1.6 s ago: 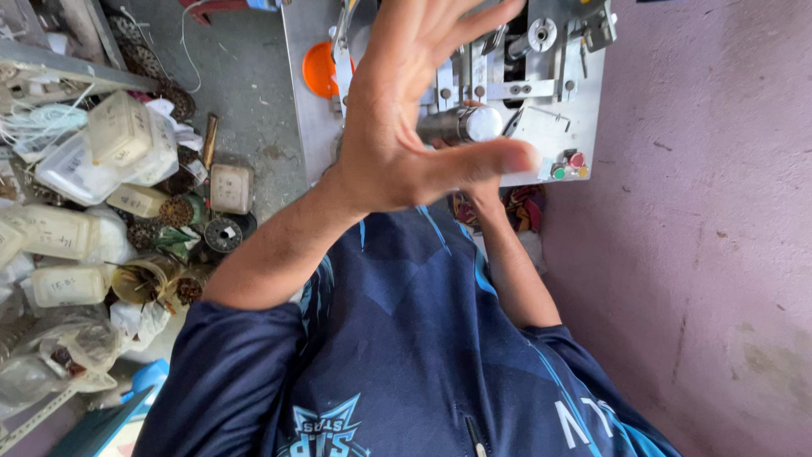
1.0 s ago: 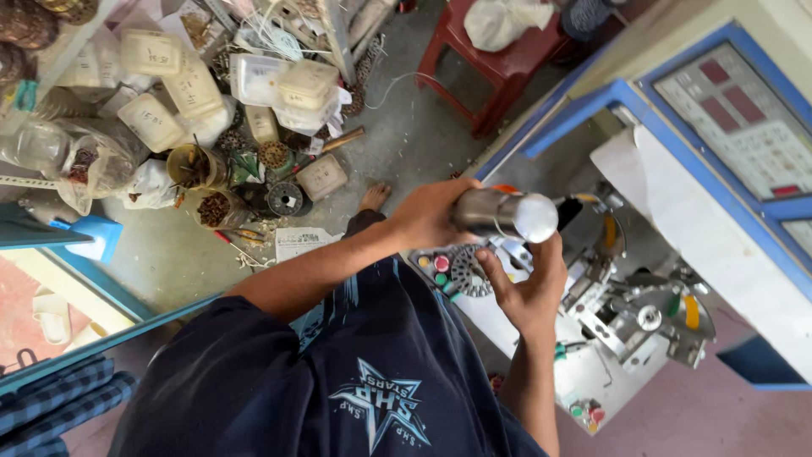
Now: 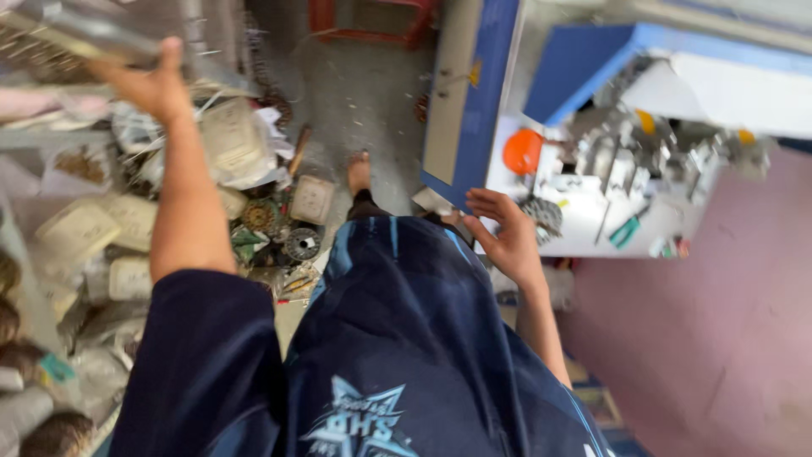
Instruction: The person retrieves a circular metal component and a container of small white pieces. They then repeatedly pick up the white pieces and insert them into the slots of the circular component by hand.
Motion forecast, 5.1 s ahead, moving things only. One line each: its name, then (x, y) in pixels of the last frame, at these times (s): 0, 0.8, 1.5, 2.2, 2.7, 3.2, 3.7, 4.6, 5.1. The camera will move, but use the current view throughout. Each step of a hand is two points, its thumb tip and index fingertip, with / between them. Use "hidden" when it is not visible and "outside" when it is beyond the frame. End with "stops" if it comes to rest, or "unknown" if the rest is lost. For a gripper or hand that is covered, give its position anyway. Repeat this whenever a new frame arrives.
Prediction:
slotted circular metal stator with shaft: (543, 218) (589, 217) (562, 207) (621, 243) (614, 272) (644, 303) (624, 298) (547, 219) (653, 308)
large teal-handled pliers: hidden hidden hidden (557, 199) (604, 225) (648, 204) stops
small yellow-handled screwdriver: hidden (698, 230) (698, 230) (698, 230) (702, 261) hidden hidden hidden hidden
left hand: (168, 35)/(65, 44) (551, 237)/(569, 202) (546, 197)/(529, 206) (571, 225)/(572, 238) (579, 241)/(575, 252) (603, 273)/(590, 287) (595, 269)/(584, 276) (535, 205)/(500, 218) (662, 322)/(623, 294)
right hand: (467, 219)/(475, 192) (572, 230)/(577, 215) (535, 244)/(556, 217) (563, 234)/(561, 214) (617, 258)/(612, 242) (608, 280)/(607, 277) (549, 347)/(544, 347) (544, 239)/(528, 235) (599, 335)/(592, 297)

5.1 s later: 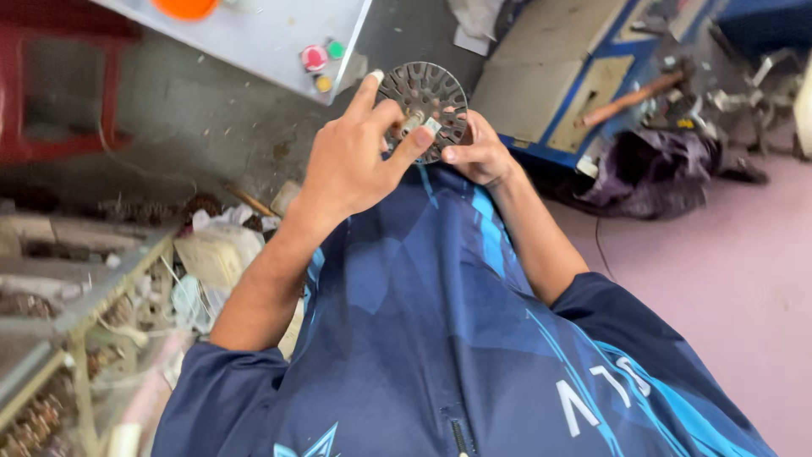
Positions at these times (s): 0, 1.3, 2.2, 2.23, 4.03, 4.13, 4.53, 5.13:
slotted circular metal stator with shaft: (422, 110) (475, 94) (365, 96) (363, 93) (348, 8) (340, 19) (331, 27) (357, 88)
plastic tub of white pieces marked 12-BS: outside outside outside outside hidden (790, 160) outside (294, 378)
translucent lid marked 12-BS: hidden hidden hidden hidden hidden hidden (598, 84) (211, 291)
left hand: (425, 129)/(393, 129) (506, 86)/(532, 49) (347, 96)/(352, 71) (343, 95)/(347, 71) outside outside (354, 26)/outside (149, 392)/(195, 311)
right hand: (448, 157)/(426, 118) (539, 125)/(550, 97) (480, 79)/(478, 60) (455, 89)/(452, 69) unknown

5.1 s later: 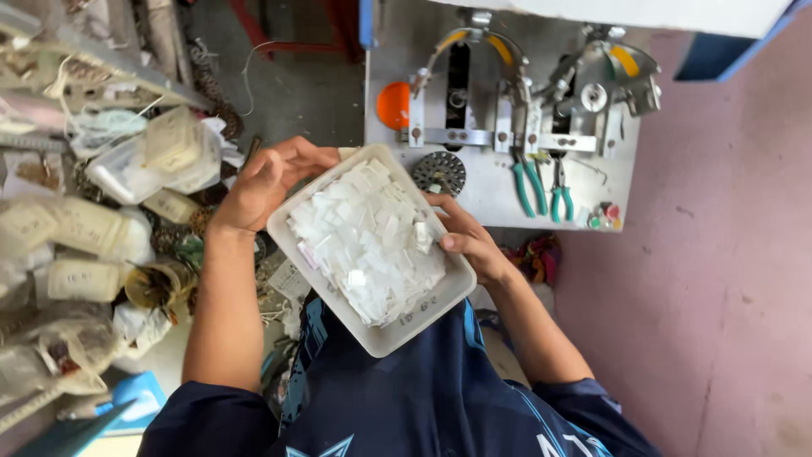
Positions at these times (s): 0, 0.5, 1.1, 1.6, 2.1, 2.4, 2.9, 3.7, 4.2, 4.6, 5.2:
plastic tub of white pieces marked 12-BS: (370, 250) (82, 386) outside outside outside (19, 328) (67, 325) (187, 230) (159, 65) outside hidden
translucent lid marked 12-BS: (355, 159) (146, 273) (29, 374) (58, 351) (34, 334) (46, 321) (93, 316) (188, 222) (156, 52) outside hidden
left hand: (275, 148)/(333, 153) (48, 358)/(53, 318) (34, 357)/(62, 320) (46, 364)/(62, 345) (49, 356)/(73, 335) (67, 347)/(74, 331) (115, 338)/(136, 325) (203, 303)/(226, 300) (238, 304)/(247, 301) (281, 279)/(287, 282) (317, 255)/(312, 257)
right hand: (442, 245)/(415, 199) (251, 248)/(243, 258) (144, 366)/(89, 375) (56, 261)/(73, 253) (72, 244)/(97, 251) (99, 237)/(115, 242) (123, 239)/(136, 234) (213, 186)/(236, 169) (178, 65)/(218, 40) (229, 80)/(244, 88) (285, 184)/(292, 170)

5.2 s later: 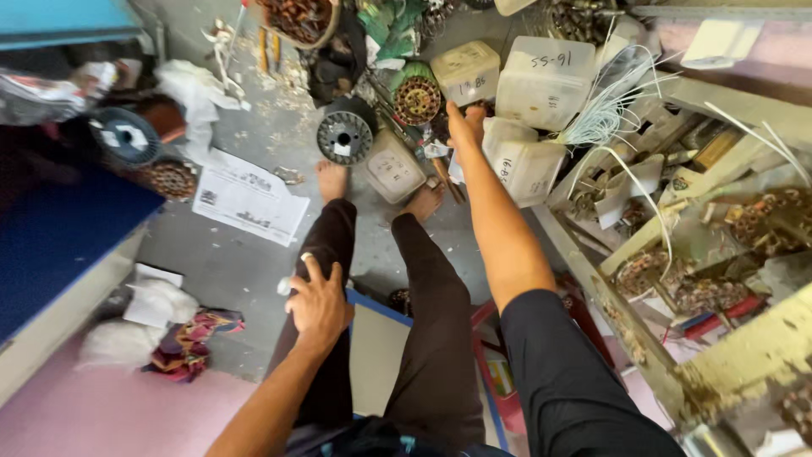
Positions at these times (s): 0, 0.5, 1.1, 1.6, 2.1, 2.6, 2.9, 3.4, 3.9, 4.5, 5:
slotted circular metal stator with shaft: hidden hidden hidden hidden (465, 349) (465, 349) (465, 349) (465, 349) (465, 349) (487, 336) (460, 324)
plastic tub of white pieces marked 13-BS: (466, 74) (453, 60) outside outside outside outside outside outside outside outside outside
translucent lid marked 13-BS: (467, 69) (455, 52) outside outside outside outside outside outside outside outside outside
left hand: (356, 304)/(342, 263) (351, 288)/(337, 259) outside/(495, 440) outside outside outside outside outside outside outside outside
right hand: (454, 102)/(473, 108) (454, 111)/(509, 94) outside outside outside outside outside outside outside outside outside

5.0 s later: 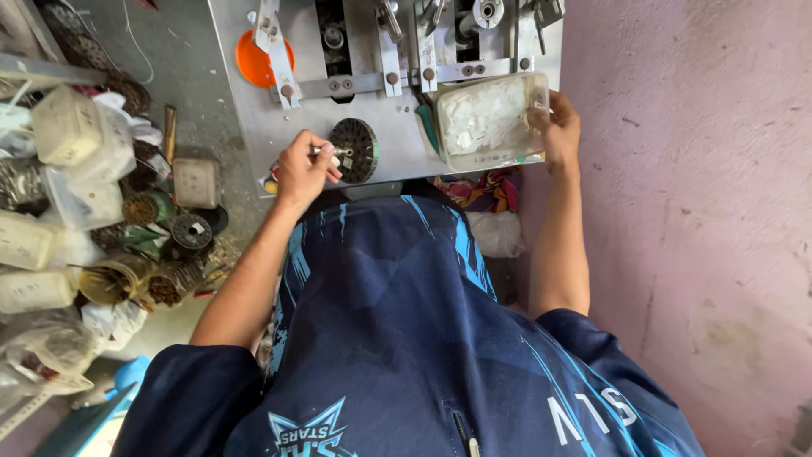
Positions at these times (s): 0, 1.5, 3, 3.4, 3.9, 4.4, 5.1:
slotted circular metal stator with shaft: (351, 150) (339, 162) (338, 161) (329, 157) (337, 168) (352, 149) (361, 144)
plastic tub of white pieces marked 13-BS: (492, 119) (440, 119) stops
translucent lid marked 13-BS: (495, 163) (408, 158) stops
left hand: (331, 146)/(326, 149) (290, 140)/(283, 123) (292, 136)/(289, 138) (290, 138)/(285, 137) (296, 146)/(292, 137) (305, 126)/(302, 127) (315, 125)/(313, 127)
right hand: (533, 114)/(537, 90) (431, 117)/(439, 116) (312, 139)/(316, 135) (307, 139)/(314, 140) (316, 143)/(316, 130) (322, 143)/(325, 132) (320, 141)/(315, 133)

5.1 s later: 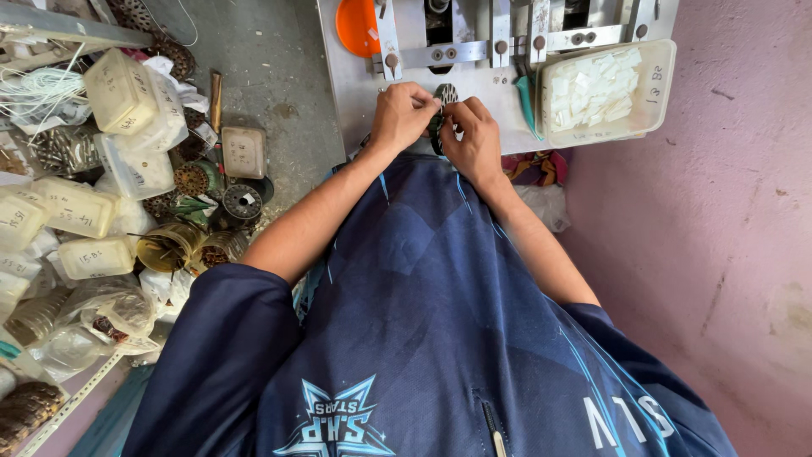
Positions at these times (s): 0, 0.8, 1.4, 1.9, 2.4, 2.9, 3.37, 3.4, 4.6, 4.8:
slotted circular metal stator with shaft: (443, 117) (441, 123) (443, 125) (443, 128) (466, 125) (467, 131) (454, 128) (451, 128) (451, 133) hidden
small white insulation piece: hidden hidden hidden hidden hidden hidden hidden hidden (599, 81) (537, 103)
left hand: (437, 101)/(432, 103) (438, 104)/(434, 107) (427, 120)/(434, 110) (426, 131)/(432, 115) (460, 127)/(464, 114) (468, 132)/(466, 118) (445, 131)/(446, 116) (443, 130)/(444, 116) (469, 91)/(468, 77) (520, 109)/(522, 91)
right hand: (447, 121)/(445, 112) (446, 126)/(446, 113) (450, 128)/(449, 123) (448, 134)/(445, 127) (479, 131)/(478, 129) (483, 136)/(482, 134) (481, 121)/(481, 116) (492, 113)/(492, 108) (601, 85)/(601, 83) (547, 107)/(549, 105)

